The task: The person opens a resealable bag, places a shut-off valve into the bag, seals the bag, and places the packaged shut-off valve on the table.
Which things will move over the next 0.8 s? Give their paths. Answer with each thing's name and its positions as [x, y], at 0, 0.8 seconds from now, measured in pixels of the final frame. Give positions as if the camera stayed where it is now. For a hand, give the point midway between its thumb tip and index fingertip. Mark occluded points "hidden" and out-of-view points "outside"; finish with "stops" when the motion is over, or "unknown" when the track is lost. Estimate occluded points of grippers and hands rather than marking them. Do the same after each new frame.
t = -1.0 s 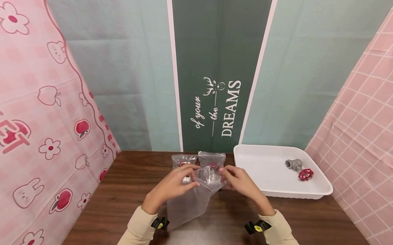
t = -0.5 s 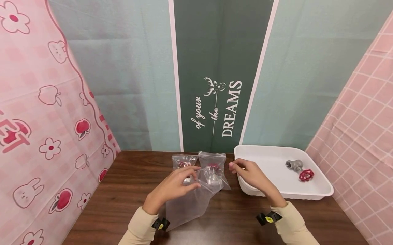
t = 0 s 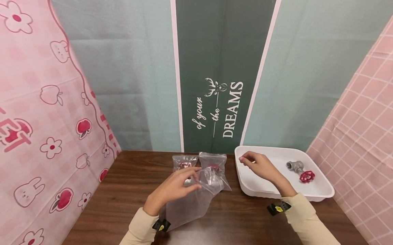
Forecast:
right hand: [245, 161] [262, 161]

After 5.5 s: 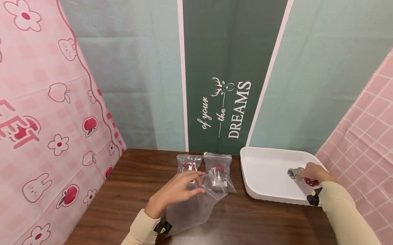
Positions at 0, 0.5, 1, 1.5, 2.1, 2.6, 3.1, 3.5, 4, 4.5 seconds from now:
metal shut-off valve with red handwheel: hidden hidden [300, 177] [296, 172] [292, 169] [285, 168] [279, 169] [274, 170] [269, 173] [261, 174]

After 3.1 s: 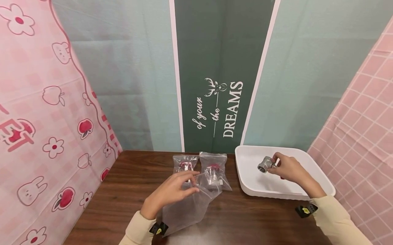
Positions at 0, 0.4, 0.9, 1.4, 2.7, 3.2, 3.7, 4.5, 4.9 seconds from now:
metal shut-off valve with red handwheel: [272, 165] [267, 167] [262, 170] [255, 171] [228, 177] [220, 182] [216, 185] [211, 193] [210, 194]
left hand: [199, 192] [199, 192] [199, 193] [200, 193] [199, 192] [200, 192] [202, 190] [203, 195] [205, 198]
right hand: [276, 170] [271, 172] [266, 174] [259, 176] [232, 181] [225, 186] [221, 190] [218, 196] [217, 199]

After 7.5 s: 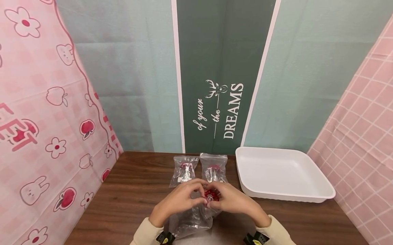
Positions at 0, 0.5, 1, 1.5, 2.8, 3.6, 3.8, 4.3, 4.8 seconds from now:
clear resealable plastic bag: [192, 210] [193, 210] [193, 212] [195, 213] [202, 216] [203, 216] [204, 215] stops
left hand: [208, 203] [208, 200] [209, 194] [205, 185] [198, 198] [199, 197] [200, 195] [201, 187] [200, 184]
right hand: [210, 200] [207, 205] [206, 202] [208, 204] [214, 205] [226, 200] [228, 198] [227, 191] [228, 186]

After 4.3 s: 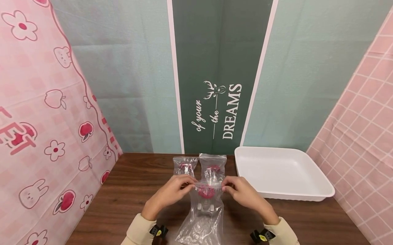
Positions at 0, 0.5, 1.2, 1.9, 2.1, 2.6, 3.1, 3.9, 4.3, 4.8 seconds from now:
clear resealable plastic bag: [204, 214] [205, 213] [206, 210] [209, 205] [211, 202] [214, 192] [214, 189] [211, 189] stops
metal shut-off valve with red handwheel: [206, 198] [206, 201] [206, 208] [206, 213] [207, 210] [211, 200] [211, 198] [210, 198] stops
left hand: [200, 187] [199, 185] [198, 183] [198, 180] [198, 180] [201, 181] [199, 174] [198, 179] [198, 174] [198, 174]
right hand: [226, 191] [227, 187] [229, 184] [233, 180] [236, 179] [239, 175] [240, 173] [234, 170] [221, 165] [201, 172]

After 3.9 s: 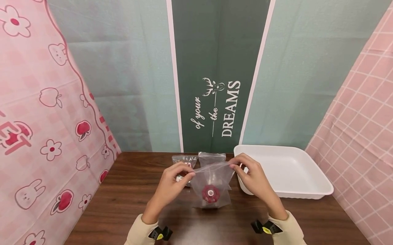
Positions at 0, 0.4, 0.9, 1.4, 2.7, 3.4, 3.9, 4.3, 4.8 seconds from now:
left hand: [198, 176] [198, 171] [198, 172] [198, 172] [200, 171] [203, 171] [203, 171] [208, 171] [207, 172]
right hand: [234, 167] [221, 162] [201, 169] [202, 170] [205, 168] [207, 170] [212, 169] stops

